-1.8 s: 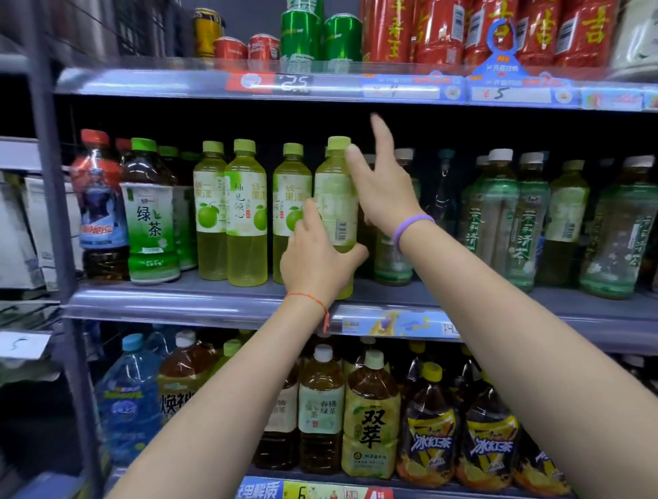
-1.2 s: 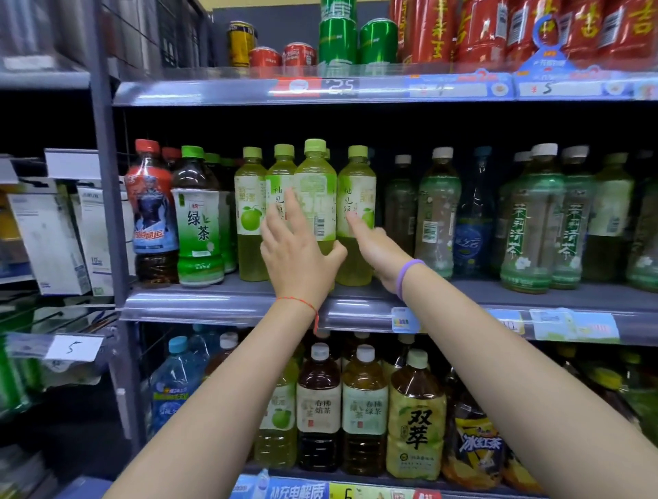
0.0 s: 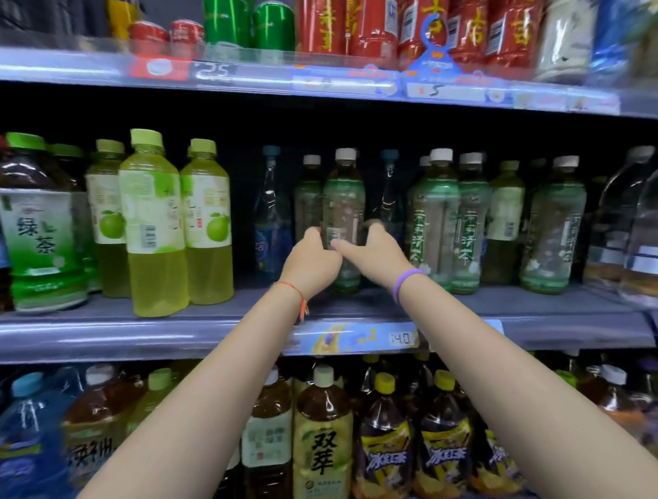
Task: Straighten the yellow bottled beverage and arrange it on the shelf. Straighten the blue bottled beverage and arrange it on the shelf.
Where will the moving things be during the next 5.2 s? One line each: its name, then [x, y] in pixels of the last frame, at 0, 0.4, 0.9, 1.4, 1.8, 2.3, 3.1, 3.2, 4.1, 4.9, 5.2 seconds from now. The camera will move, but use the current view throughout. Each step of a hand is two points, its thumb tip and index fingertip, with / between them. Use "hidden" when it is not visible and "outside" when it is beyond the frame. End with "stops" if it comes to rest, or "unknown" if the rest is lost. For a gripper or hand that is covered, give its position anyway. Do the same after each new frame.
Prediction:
yellow drink bottle with green cap: [503, 221] [503, 221] [503, 221] [503, 221] [503, 221] [503, 222] [515, 231] [518, 228] [324, 197] [235, 223] [235, 223]
clear jasmine tea bottle with white cap: [344, 216] [371, 222] [412, 225] stops
left hand: [332, 252]/[321, 232] [342, 252]/[355, 243] [390, 271]/[399, 264] [519, 255]/[519, 238] [495, 256]/[491, 240] [478, 253]/[463, 239] [530, 246]/[483, 215] [539, 242]/[494, 215] [313, 185]/[300, 182] [269, 247]/[276, 243] [413, 263]/[385, 232]
right hand: [334, 239]/[364, 232] [353, 244]/[387, 239] [405, 248]/[443, 247] [502, 251]/[500, 238] [517, 216]/[495, 179] [504, 207]/[495, 171] [498, 206]/[538, 132] [510, 199]/[539, 141] [285, 244]/[298, 214] [304, 241]/[282, 234] [442, 195]/[449, 175]

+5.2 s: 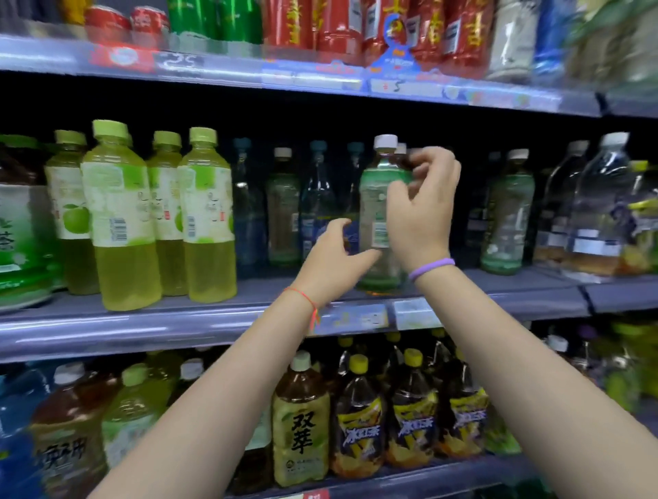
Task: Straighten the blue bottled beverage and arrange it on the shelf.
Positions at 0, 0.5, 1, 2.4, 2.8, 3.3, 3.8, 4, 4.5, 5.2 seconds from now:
clear jasmine tea bottle with white cap: [382, 213] [386, 213] [415, 210] [417, 207] [391, 209] [461, 213] [488, 211] [503, 172] stops
clear jasmine tea bottle with white cap: [408, 207] [408, 207] [408, 207] [408, 207] [408, 207] [392, 210] [421, 213] [438, 213] [499, 212] [524, 213]
left hand: [380, 249]/[354, 221] [415, 223]/[385, 217] [428, 220]/[388, 195] [445, 203]/[420, 166] [406, 197]/[376, 187] [402, 214]/[358, 195] [443, 231]/[396, 210] [459, 231]/[426, 222] [484, 235]/[475, 235] [436, 232]/[405, 226]
right hand: [404, 185]/[410, 166] [418, 212]/[426, 209] [459, 217]/[460, 206] [461, 237]/[453, 229] [392, 242]/[382, 215] [442, 228]/[465, 216] [466, 232]/[516, 191] [489, 233]/[511, 191] [504, 214]/[517, 201] [453, 249]/[451, 220]

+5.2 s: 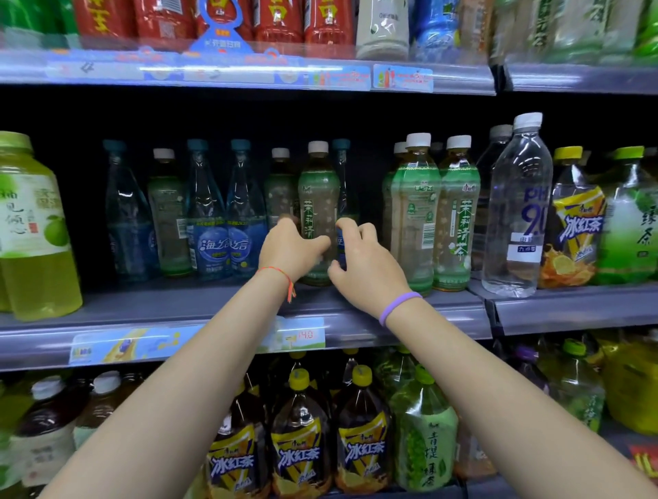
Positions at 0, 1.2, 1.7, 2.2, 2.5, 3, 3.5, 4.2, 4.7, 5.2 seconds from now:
clear jasmine tea bottle with white cap: [319, 211] [368, 209] stops
clear jasmine tea bottle with white cap: [281, 204] [281, 204] [281, 204] [281, 204] [281, 204] [283, 208] [306, 214] [363, 214] stops
blue drink bottle: [345, 201] [345, 201] [338, 202] [307, 208] [264, 210] [168, 214] [168, 214] [168, 214] [180, 214] [231, 213]
left hand: [326, 237]/[299, 230] [306, 244]/[312, 244] [335, 236]/[337, 236] [322, 222]/[303, 229] [282, 232]/[243, 220] [222, 227]/[240, 221] [288, 238]/[294, 241] [247, 217]/[256, 221] [203, 236]/[179, 224] [239, 245]/[222, 234]
right hand: [336, 257]/[337, 224] [319, 254]/[337, 252] [325, 259]/[348, 230] [316, 239]/[325, 239] [279, 247]/[277, 248] [263, 235]/[301, 225] [294, 233]/[332, 206] [284, 228]/[278, 203] [222, 229]/[266, 218] [265, 207]/[281, 206]

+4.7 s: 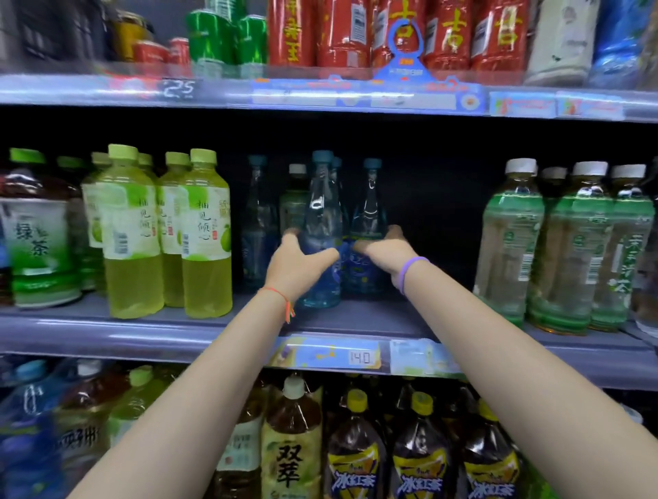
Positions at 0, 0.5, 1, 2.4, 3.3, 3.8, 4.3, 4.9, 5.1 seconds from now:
clear jasmine tea bottle with white cap: [294, 211] [294, 211] [297, 216] [313, 244] [457, 240] [467, 238] stops
blue drink bottle: [322, 228] [370, 230] [405, 229] [397, 231] [411, 228] [403, 230] [308, 232] [304, 230] [303, 229]
blue drink bottle: [368, 226] [398, 227] hidden [389, 216] [389, 216] [389, 216] [389, 216] [389, 216] [387, 226]
blue drink bottle: [339, 206] [339, 206] [339, 206] [339, 206] [339, 206] [339, 206] [339, 206] [341, 227] [338, 227]
left hand: [344, 251]/[310, 236] [377, 262]/[350, 249] [313, 229]/[308, 197] [322, 212]/[327, 206] [423, 243]/[439, 261] [410, 243]/[382, 244] [332, 256]/[296, 239] [318, 234]/[284, 211] [333, 245]/[350, 203]
right hand: [347, 244]/[381, 235] [396, 226]/[404, 224] [373, 237]/[378, 203] [310, 259]/[309, 232] [438, 227]/[485, 182] [448, 257]/[426, 225] [345, 238]/[371, 226] [339, 267]/[342, 253] [372, 238]/[384, 209]

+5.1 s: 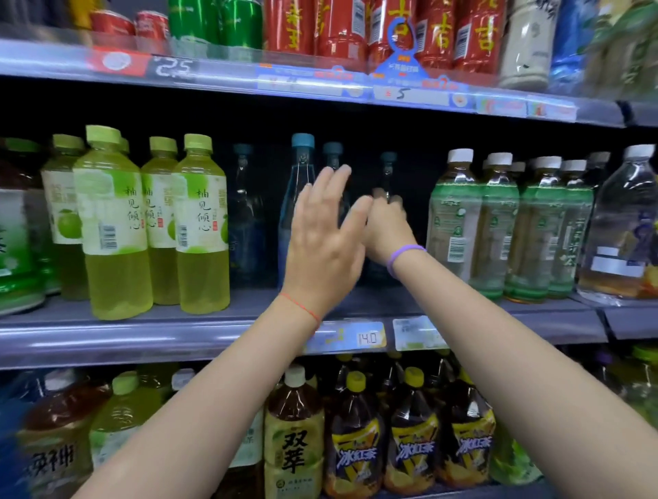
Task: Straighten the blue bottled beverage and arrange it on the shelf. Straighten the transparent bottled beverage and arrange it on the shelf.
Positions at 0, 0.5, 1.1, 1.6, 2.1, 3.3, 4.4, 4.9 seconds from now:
clear jasmine tea bottle with white cap: [537, 228] [537, 228] [537, 228] [537, 228] [537, 228] [517, 226] [484, 224] [462, 227]
clear jasmine tea bottle with white cap: [517, 180] [517, 180] [517, 180] [517, 180] [517, 180] [467, 221] [454, 223] [454, 223]
clear jasmine tea bottle with white cap: [495, 226] [495, 226] [495, 226] [493, 225] [431, 226] [411, 227] stops
clear jasmine tea bottle with white cap: [453, 224] [453, 224] [453, 224] [450, 224] [391, 222] [369, 226] stops
clear jasmine tea bottle with white cap: [571, 228] [571, 228] [571, 228] [571, 228] [571, 228] [571, 228] [527, 227] [522, 228]
blue drink bottle: [387, 214] [376, 214] [399, 167] stops
left hand: [341, 233]/[357, 191] [324, 236]/[294, 181] [396, 241]/[388, 197] [480, 238]/[438, 186] [407, 243]/[388, 193] [476, 262]/[435, 237] [540, 245]/[533, 201] [563, 242]/[514, 231]
right hand: [365, 227]/[374, 198] [357, 226]/[388, 219] [431, 213]/[427, 178] [489, 228]/[503, 179] [430, 251]/[440, 240] [511, 255]/[544, 222] [525, 258]/[536, 251] [536, 269]/[525, 251]

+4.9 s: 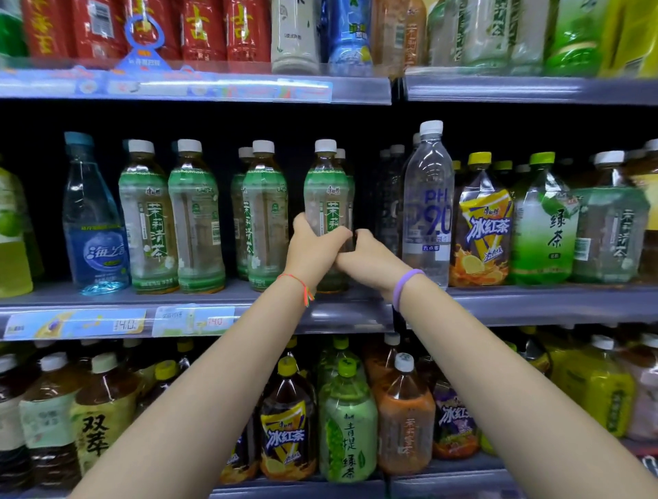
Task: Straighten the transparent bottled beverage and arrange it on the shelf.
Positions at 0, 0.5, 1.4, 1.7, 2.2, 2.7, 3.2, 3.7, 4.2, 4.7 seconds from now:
clear jasmine tea bottle with white cap: [343, 180] hidden hidden hidden [347, 177] [309, 189] stops
clear jasmine tea bottle with white cap: [264, 216] [264, 216] [264, 216] [264, 216] [264, 216] [264, 216] [278, 212] [299, 215] [300, 215] [293, 215]
clear jasmine tea bottle with white cap: [241, 213] [241, 213] [241, 213] [241, 213] [241, 213] [241, 213] [241, 213] [252, 210] [276, 213] [272, 212]
clear jasmine tea bottle with white cap: [327, 215] [344, 214] [338, 213] [346, 214] [356, 214] [350, 214] stops
left hand: [350, 227]/[323, 218] [347, 207]/[344, 213] [314, 198]/[322, 214] [317, 198]/[324, 212] [327, 201]/[330, 220] [303, 217]/[313, 203] [247, 217]/[254, 219] [263, 240]/[235, 232] [284, 250]/[275, 234] [275, 228]/[292, 230]
right hand: [332, 256]/[349, 239] [342, 228]/[346, 230] [360, 198]/[345, 218] [370, 204]/[353, 219] [378, 205]/[357, 218] [344, 195]/[355, 159] [252, 243]/[301, 213] [267, 250]/[316, 217] [279, 247]/[324, 215] [274, 249]/[301, 239]

